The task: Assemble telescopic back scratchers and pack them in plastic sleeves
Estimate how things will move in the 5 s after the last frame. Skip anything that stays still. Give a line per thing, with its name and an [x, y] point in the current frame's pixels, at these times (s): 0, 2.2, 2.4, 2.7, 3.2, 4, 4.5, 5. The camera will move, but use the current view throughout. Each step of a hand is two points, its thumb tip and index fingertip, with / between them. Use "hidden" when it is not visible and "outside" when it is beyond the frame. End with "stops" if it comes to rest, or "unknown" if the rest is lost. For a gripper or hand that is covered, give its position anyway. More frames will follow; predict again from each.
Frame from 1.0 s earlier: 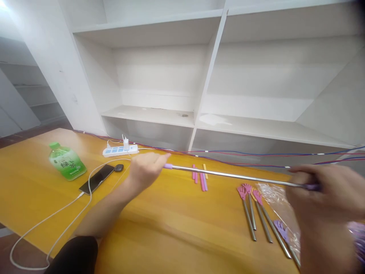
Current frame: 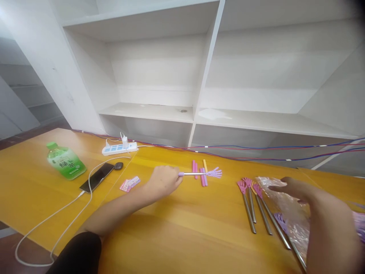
purple telescopic back scratcher: [189, 174] [194, 162] [194, 161] [194, 161] [199, 162] [208, 164] [237, 166] [225, 171]
clear plastic sleeve: hidden hidden hidden hidden [178, 182] [185, 187] [184, 182] [151, 162]
left hand: [179, 175]/[173, 179] [188, 179]/[196, 178] [188, 180]/[197, 177] [190, 182]/[198, 177] unknown

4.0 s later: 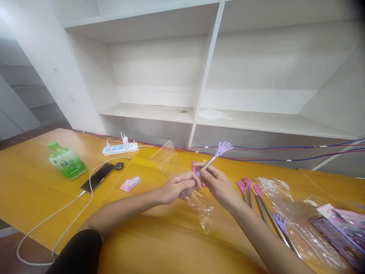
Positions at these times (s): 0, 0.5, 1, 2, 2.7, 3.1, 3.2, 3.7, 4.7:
purple telescopic back scratcher: [208, 164] [237, 166] [226, 171] [202, 183] [221, 181] [212, 183] [208, 184] [216, 185] [216, 201]
clear plastic sleeve: [185, 186] [184, 182] [152, 162] [143, 152] [149, 149] [147, 148] [146, 149] [149, 149] [157, 156]
left hand: [197, 181]/[196, 188] [197, 182]/[196, 189] [178, 160]/[181, 160] [188, 164]/[181, 166] [186, 162]/[185, 162] [183, 158]/[181, 159] [184, 160]/[182, 160] [187, 164]/[185, 163] [199, 183]/[199, 181]
right hand: [201, 169]/[195, 167] [264, 149]/[254, 149] unknown

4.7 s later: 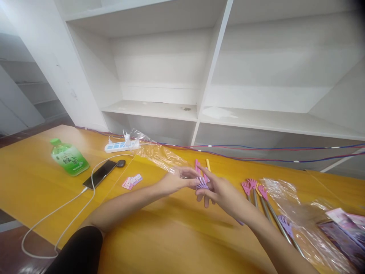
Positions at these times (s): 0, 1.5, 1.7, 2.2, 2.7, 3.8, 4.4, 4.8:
purple telescopic back scratcher: [220, 202] [201, 170] [201, 172] [200, 172] [194, 170] [182, 168] [181, 159] [179, 154]
clear plastic sleeve: [160, 155] [155, 146] [157, 146] [161, 144] [161, 146] [179, 165] [178, 155] [176, 150]
left hand: [203, 183]/[202, 181] [188, 161]/[188, 161] [191, 165]/[193, 165] [190, 165]/[191, 160] [198, 175]/[196, 168] [209, 199]/[204, 193] [199, 179]/[202, 185] [199, 177]/[203, 176]
right hand: [196, 190]/[195, 167] [207, 175]/[210, 185] [204, 176]/[208, 186] [202, 175]/[208, 186] [198, 179]/[198, 181] [199, 186]/[205, 189] [196, 191]/[199, 189] [198, 190]/[192, 187]

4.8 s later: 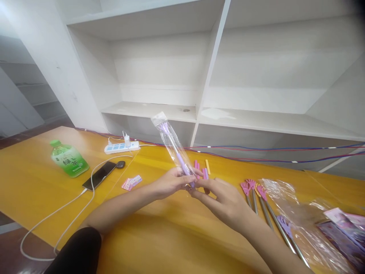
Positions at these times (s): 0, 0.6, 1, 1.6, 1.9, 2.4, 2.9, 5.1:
purple telescopic back scratcher: [179, 155] [184, 162] [185, 158] [183, 156] [182, 157] [182, 157] [191, 163] [198, 187]
clear plastic sleeve: [176, 151] [183, 160] [184, 155] [181, 153] [180, 152] [178, 152] [190, 159] [198, 183]
small pink and white label card: hidden hidden hidden hidden hidden hidden [136, 181] [143, 180]
small pink and white label card: [136, 180] [136, 180] [136, 180] [136, 180] [136, 180] [136, 180] [136, 180] [148, 181]
left hand: [198, 178]/[202, 176] [196, 176]/[196, 174] [198, 180]/[200, 176] [199, 181]/[199, 185] [202, 196]/[203, 186] [201, 190]/[199, 190] [201, 198]/[199, 201] [139, 180]/[145, 178]
right hand: [197, 190]/[191, 187] [200, 191]/[192, 189] [195, 190]/[191, 189] [197, 182]/[198, 186] [196, 182]/[199, 187] [196, 182]/[197, 183] [203, 183]/[199, 185] [192, 183]/[197, 187]

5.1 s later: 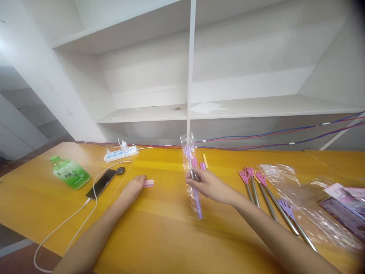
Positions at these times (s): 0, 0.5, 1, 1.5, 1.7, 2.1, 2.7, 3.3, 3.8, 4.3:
purple telescopic back scratcher: [193, 183] [181, 190] [179, 202] [180, 196] [179, 198] [177, 198] [173, 202] [170, 216] [169, 223] [171, 236]
clear plastic sleeve: [193, 179] [181, 189] [178, 199] [180, 195] [178, 196] [177, 197] [173, 202] [171, 216] [169, 222] [171, 232]
small pink and white label card: [143, 183] [156, 185] [174, 191] [175, 188] [174, 186] [173, 187] [172, 187] [176, 188] [176, 185] [177, 190]
left hand: [140, 184]/[146, 180] [151, 182]/[149, 188] [173, 182]/[174, 188] [177, 188]/[178, 190] [174, 188]/[179, 190] [170, 180]/[171, 172] [172, 178]/[171, 179] [173, 180]/[175, 182] [175, 181]/[175, 185] [180, 190]/[183, 194]
right hand: [187, 180]/[193, 183] [175, 190]/[178, 190] [171, 201]/[172, 193] [175, 192]/[175, 185] [174, 199]/[175, 187] [175, 194]/[174, 188] [174, 195]/[180, 187] [180, 190]/[177, 183] [184, 187]/[185, 185] [180, 191]/[180, 188]

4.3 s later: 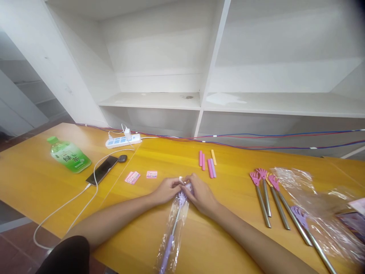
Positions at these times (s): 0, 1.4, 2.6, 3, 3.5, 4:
small pink and white label card: [188, 188] [189, 192] [189, 188] [195, 181] [195, 177] [184, 177]
left hand: [185, 185]/[187, 189] [181, 187]/[183, 176] [184, 183]/[182, 178] [181, 189]/[189, 185] [182, 184]/[186, 177] [179, 180]/[184, 175]
right hand: [185, 186]/[184, 183] [188, 185]/[184, 184] [188, 186]/[186, 183] [191, 180]/[190, 178] [198, 176]/[194, 180] [191, 175]/[189, 177]

